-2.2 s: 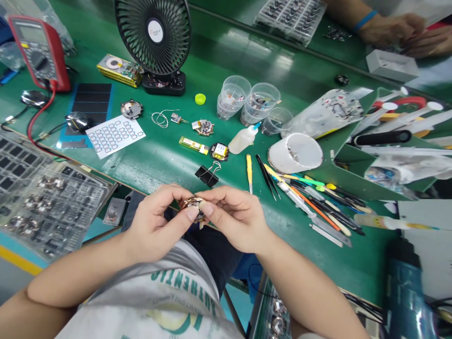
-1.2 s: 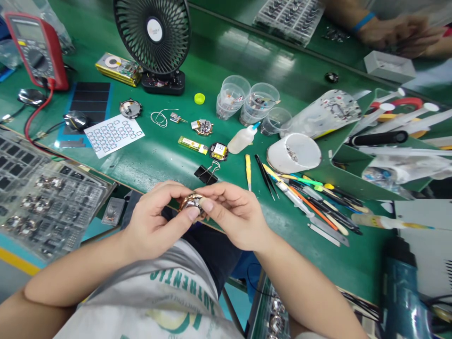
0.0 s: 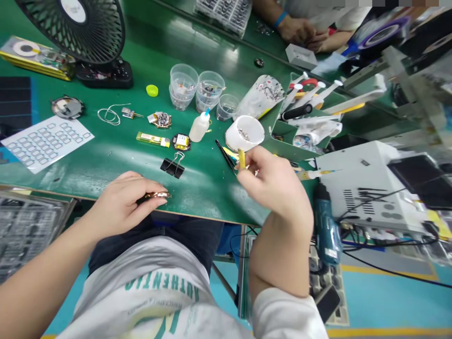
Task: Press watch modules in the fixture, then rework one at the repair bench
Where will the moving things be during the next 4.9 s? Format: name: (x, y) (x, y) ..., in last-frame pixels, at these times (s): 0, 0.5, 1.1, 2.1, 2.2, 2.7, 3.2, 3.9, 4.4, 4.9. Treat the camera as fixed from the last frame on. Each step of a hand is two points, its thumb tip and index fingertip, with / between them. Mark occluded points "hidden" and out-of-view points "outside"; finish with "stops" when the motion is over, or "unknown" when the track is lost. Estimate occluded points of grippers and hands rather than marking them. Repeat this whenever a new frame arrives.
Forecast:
short yellow pry tool: (242, 161) (213, 192) (215, 200) (213, 193) (212, 197) (208, 197) (215, 161) stops
right hand: (236, 172)/(232, 168) (219, 204)/(220, 199) (218, 208)/(219, 204) (218, 206)/(219, 201) (216, 207)/(218, 203) (213, 200)/(214, 193) (281, 189)/(277, 188) (272, 179)/(260, 174) (250, 166)/(248, 167) (246, 163)/(250, 168)

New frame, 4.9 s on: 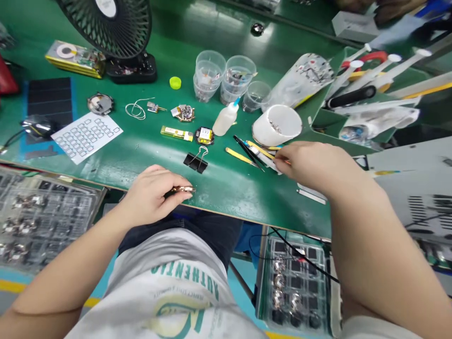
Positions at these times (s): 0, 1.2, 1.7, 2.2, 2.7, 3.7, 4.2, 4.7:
long yellow metal-tipped stick: (272, 155) (232, 180) (231, 189) (229, 190) (226, 188) (227, 187) (228, 189) (228, 191)
right hand: (277, 160)/(281, 166) (207, 190)/(214, 185) (207, 196)/(208, 191) (206, 197)/(207, 192) (203, 196)/(203, 191) (207, 197)/(204, 191) (206, 199)/(201, 194) (206, 199)/(200, 192)

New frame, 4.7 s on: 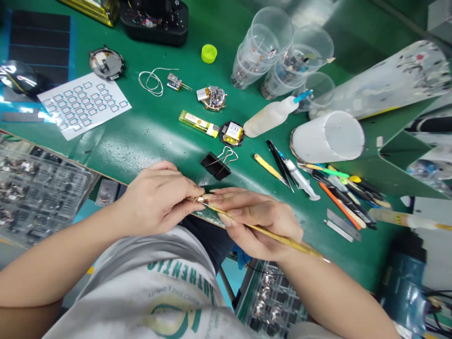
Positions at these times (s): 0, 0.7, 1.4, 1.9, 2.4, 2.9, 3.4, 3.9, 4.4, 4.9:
long yellow metal-tipped stick: (267, 233) (267, 221) (268, 220) (267, 220) (267, 220) (266, 217) (269, 222) (267, 229) (264, 226) (268, 229)
right hand: (222, 220)/(223, 220) (224, 217)/(231, 218) (225, 218)/(232, 215) (225, 218)/(231, 216) (225, 218)/(230, 214) (225, 218)/(230, 215) (225, 218)/(229, 218) (222, 219)/(223, 219) stops

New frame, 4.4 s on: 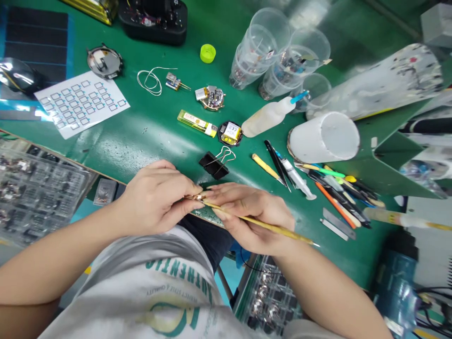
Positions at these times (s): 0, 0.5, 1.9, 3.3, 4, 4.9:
long yellow metal-tipped stick: (261, 224) (265, 227) (264, 221) (264, 229) (261, 237) (263, 226)

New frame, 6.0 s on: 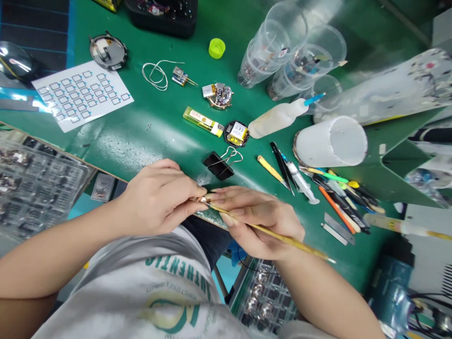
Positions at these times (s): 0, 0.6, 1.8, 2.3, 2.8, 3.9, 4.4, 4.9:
long yellow metal-tipped stick: (270, 233) (275, 229) (274, 234) (271, 247) (271, 237) (275, 243) (272, 244) (270, 246)
right hand: (224, 219)/(228, 220) (227, 218)/(233, 222) (227, 220)/(232, 223) (220, 218)/(228, 229) (225, 219)/(230, 224) (228, 219)/(232, 228) (224, 220)/(228, 228) (220, 220)/(226, 231)

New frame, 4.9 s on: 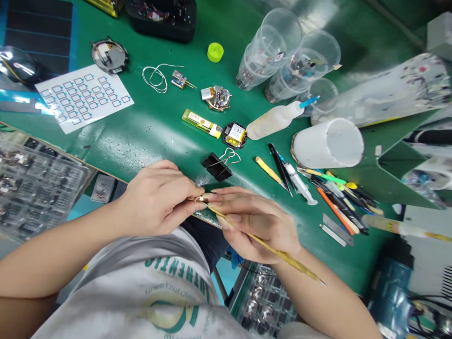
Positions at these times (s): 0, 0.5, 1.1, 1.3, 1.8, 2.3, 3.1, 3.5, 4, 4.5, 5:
long yellow metal-tipped stick: (266, 246) (262, 238) (269, 240) (268, 244) (269, 239) (270, 238) (269, 221) (269, 225) (272, 231) (271, 245) (265, 252)
right hand: (219, 221)/(223, 230) (220, 220)/(223, 227) (224, 221)/(230, 228) (224, 221)/(229, 229) (225, 220)/(230, 228) (225, 220)/(230, 227) (224, 217)/(234, 218) (225, 218)/(230, 222) (224, 218)/(227, 222) (222, 222)/(230, 233) (218, 218)/(225, 235)

